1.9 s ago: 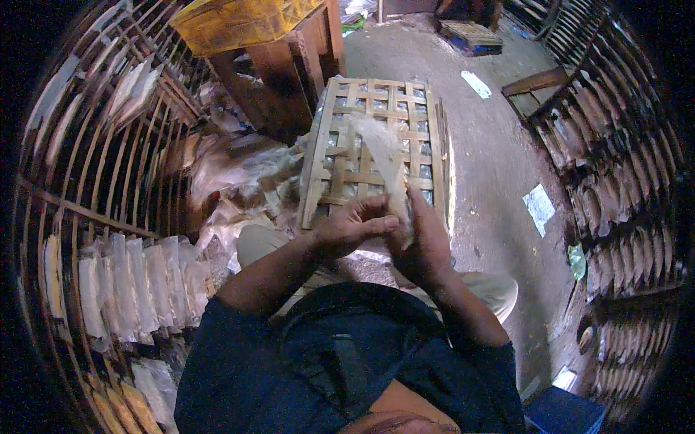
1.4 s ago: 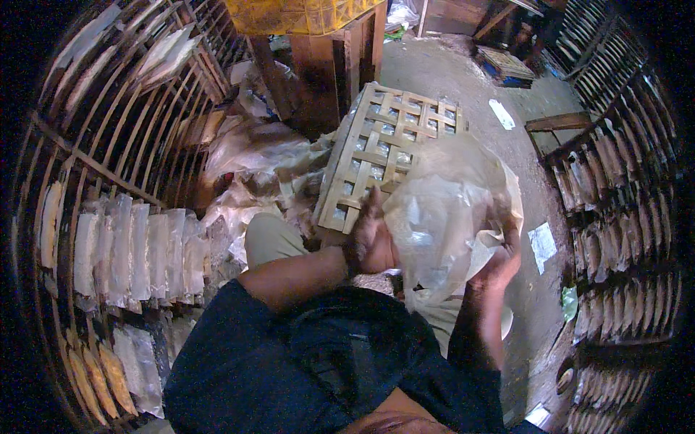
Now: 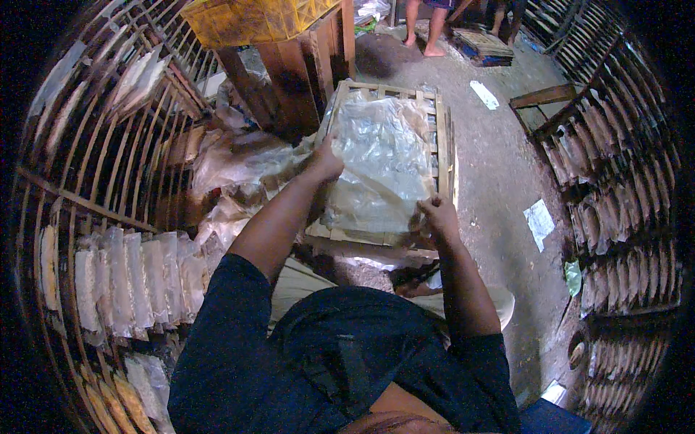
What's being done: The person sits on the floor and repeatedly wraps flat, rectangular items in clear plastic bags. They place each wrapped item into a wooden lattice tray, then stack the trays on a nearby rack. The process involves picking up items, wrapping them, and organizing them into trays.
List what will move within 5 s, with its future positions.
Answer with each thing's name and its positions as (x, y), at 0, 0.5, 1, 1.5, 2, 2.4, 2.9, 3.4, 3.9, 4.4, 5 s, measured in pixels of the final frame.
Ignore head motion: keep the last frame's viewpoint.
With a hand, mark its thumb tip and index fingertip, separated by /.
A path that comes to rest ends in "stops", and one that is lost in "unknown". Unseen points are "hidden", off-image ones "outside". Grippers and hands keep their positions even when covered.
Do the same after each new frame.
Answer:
woven bamboo lattice tray: hidden hidden (453, 186) (453, 186) (453, 186) (451, 186) (484, 192) (523, 102) (381, 157) (382, 163) (387, 161)
left hand: (341, 159)/(334, 135) (335, 170)/(341, 160) (354, 134)/(352, 136) (343, 110)/(345, 95) (393, 144)/(388, 115) (376, 217)/(369, 181) (378, 214)/(371, 176) (367, 147)/(364, 136) (321, 201)/(306, 174) (311, 199)/(296, 179) (273, 248)/(272, 242)
right hand: (418, 201)/(422, 204) (422, 222)/(423, 206) (378, 227)/(383, 202) (378, 229)/(381, 205) (409, 200)/(415, 179) (432, 242)/(439, 225) (483, 229)/(488, 224) (562, 208)/(575, 191) (442, 205)/(452, 192) (425, 216)/(440, 195) (420, 213)/(436, 194)

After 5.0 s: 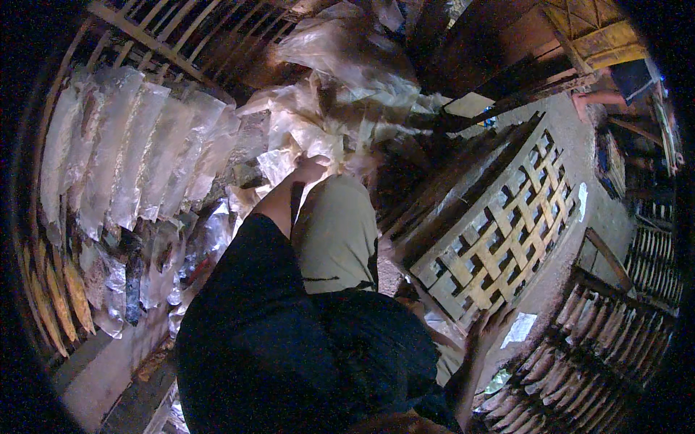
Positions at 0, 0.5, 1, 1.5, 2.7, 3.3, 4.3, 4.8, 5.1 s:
clear plastic sheet: (304, 136) (319, 131) (320, 53) (415, 123) (517, 275) (474, 283) (501, 330) (620, 279) (538, 232)
left hand: (326, 171)/(330, 163) (321, 145)/(318, 139) (281, 44)/(285, 35) (420, 71)/(443, 64) (552, 250)/(567, 261) (483, 233)/(477, 232) (497, 307)/(501, 300) (658, 238)/(666, 220) (499, 195)/(499, 181)
right hand: (489, 309)/(509, 301) (485, 318)/(506, 311) (485, 307)/(506, 299) (493, 309)/(509, 294) (505, 316)/(515, 293) (515, 333)/(519, 316) (508, 376)/(543, 360) (601, 366)/(614, 360) (516, 319)/(524, 305)

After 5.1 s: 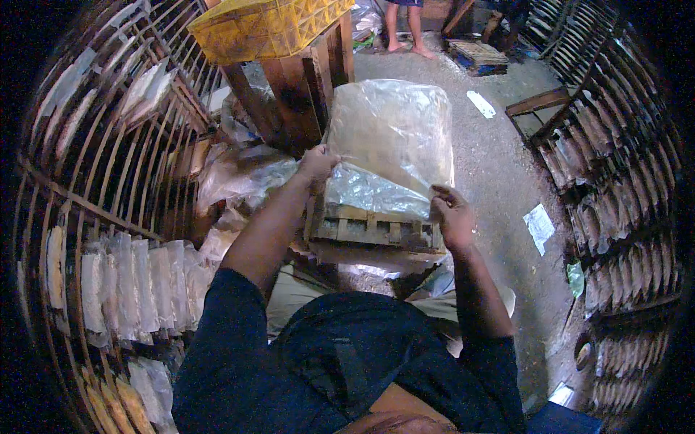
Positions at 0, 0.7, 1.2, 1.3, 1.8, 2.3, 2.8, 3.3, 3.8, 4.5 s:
clear plastic sheet: (389, 146) (384, 175) (390, 170) (390, 170) (390, 170) (390, 170) (390, 170) hidden hidden hidden
woven bamboo lattice tray: (467, 186) (467, 186) (464, 195) (464, 192) (459, 192) (486, 200) (545, 131) (395, 153) (374, 171) (382, 171)
left hand: (340, 158)/(338, 153) (341, 187)/(329, 168) (373, 226)/(364, 190) unknown
right hand: (435, 200)/(434, 189) (433, 225)/(433, 216) (442, 224)/(445, 227) (436, 225)/(441, 228) (456, 227)/(462, 226) (481, 228)/(486, 228) (545, 211)/(539, 213) (459, 213)/(459, 219) (431, 225)/(444, 203) (511, 226)/(530, 220)

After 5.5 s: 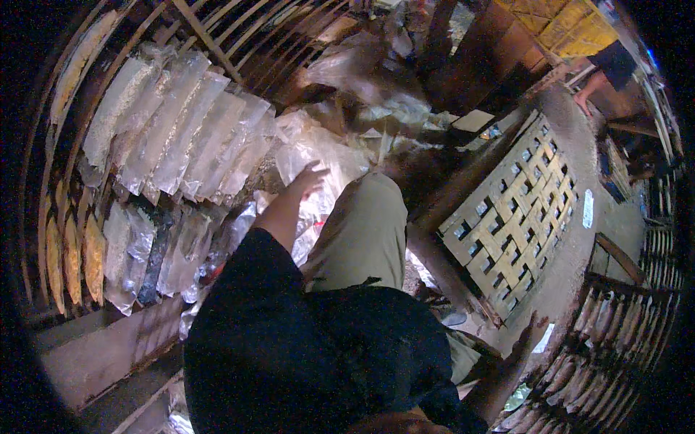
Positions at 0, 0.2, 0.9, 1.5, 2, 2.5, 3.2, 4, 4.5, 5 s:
clear plastic sheet: (315, 157) (317, 168) (319, 150) (489, 142) (453, 133) (422, 71) (500, 167) (479, 177) (470, 165) (470, 165)
woven bamboo lattice tray: (574, 325) (574, 325) (574, 325) (574, 325) (574, 325) (574, 325) (574, 325) (574, 325) (574, 325) (541, 286)
left hand: (326, 171)/(320, 164) (341, 193)/(334, 184) (311, 132)/(312, 127) (459, 207)/(492, 214) (435, 79)/(450, 71) (328, 10)/(338, 1) (493, 269)/(502, 259) (482, 208)/(491, 184) (484, 185)/(489, 163) (493, 233)/(506, 196)
right hand: (536, 311)/(547, 316) (540, 333)/(549, 334) (521, 383)/(521, 384) (516, 267)/(539, 236) (564, 224)/(564, 220) (511, 180)/(519, 160) (572, 231)/(574, 232) (523, 259)/(533, 247) (543, 282)/(551, 273) (502, 268)/(502, 269)

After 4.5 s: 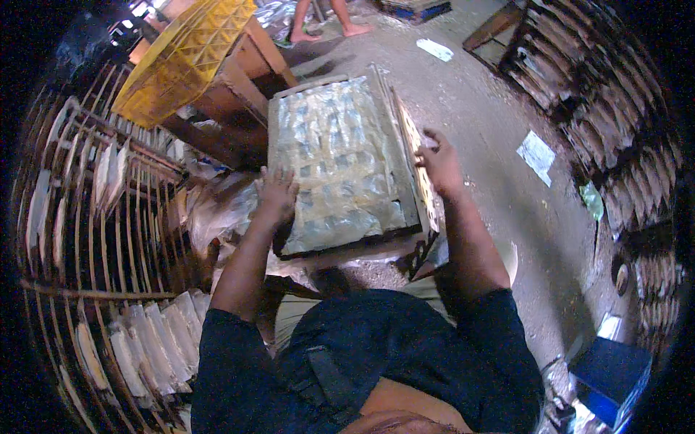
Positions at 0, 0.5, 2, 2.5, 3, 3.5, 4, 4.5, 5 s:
woven bamboo lattice tray: (416, 157) (421, 160) (342, 149) (307, 146) (284, 178) (358, 159) stops
clear plastic sheet: hidden hidden hidden hidden hidden hidden (275, 290) (247, 274) (201, 257)
left hand: (296, 185)/(288, 170) (327, 200)/(307, 171) (280, 197)/(264, 177) (270, 216)/(286, 208) (294, 226)/(282, 210) (240, 299)/(244, 300) (299, 303)/(297, 304) (245, 278)/(245, 280) (177, 235)/(176, 235)
right hand: (419, 155)/(422, 139) (411, 186)/(418, 183) (426, 154)/(428, 149) (434, 145)/(427, 143) (404, 170)/(411, 162) (388, 186)/(392, 163) (396, 187)/(398, 165) (390, 189)/(394, 167) (388, 188)/(388, 164)

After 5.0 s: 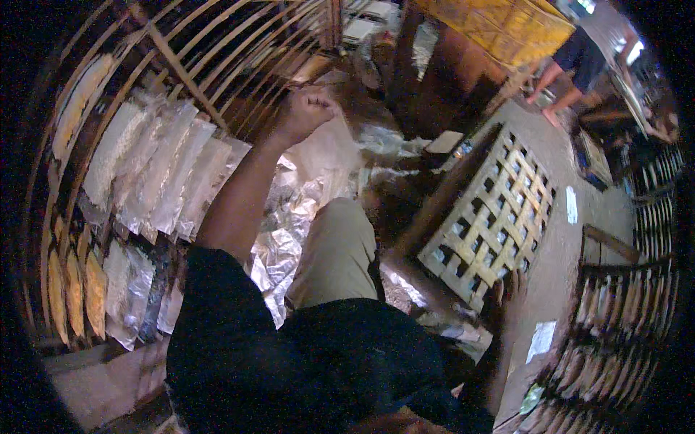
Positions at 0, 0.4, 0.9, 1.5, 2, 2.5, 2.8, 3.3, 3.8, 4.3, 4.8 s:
clear plastic sheet: (326, 152) (447, 177) (527, 273) (487, 228) (487, 234) (484, 222) (482, 220) (491, 231) stops
dark woven bamboo lattice tray: hidden hidden (552, 287) (552, 287) (552, 287) (552, 287) (552, 287) (535, 282) (526, 258) (526, 277) (630, 299)
left hand: (332, 108)/(327, 104) (494, 118)/(515, 120) (627, 190)/(638, 189) (475, 196)/(460, 175) (481, 179)/(476, 170) (471, 174)/(474, 167) (461, 177)/(465, 160) (512, 255)/(528, 231) (496, 264)/(504, 229) (496, 266)/(504, 230) (524, 218)/(517, 182)
right hand: (501, 283)/(517, 270) (501, 272)/(516, 252) (518, 317)/(524, 279) (527, 261)/(538, 258) (524, 270)/(541, 255) (515, 262)/(528, 253) (502, 262)/(512, 254) (529, 279)/(532, 276) (485, 270)/(482, 271) (508, 291)/(508, 292) (583, 330)/(582, 326)

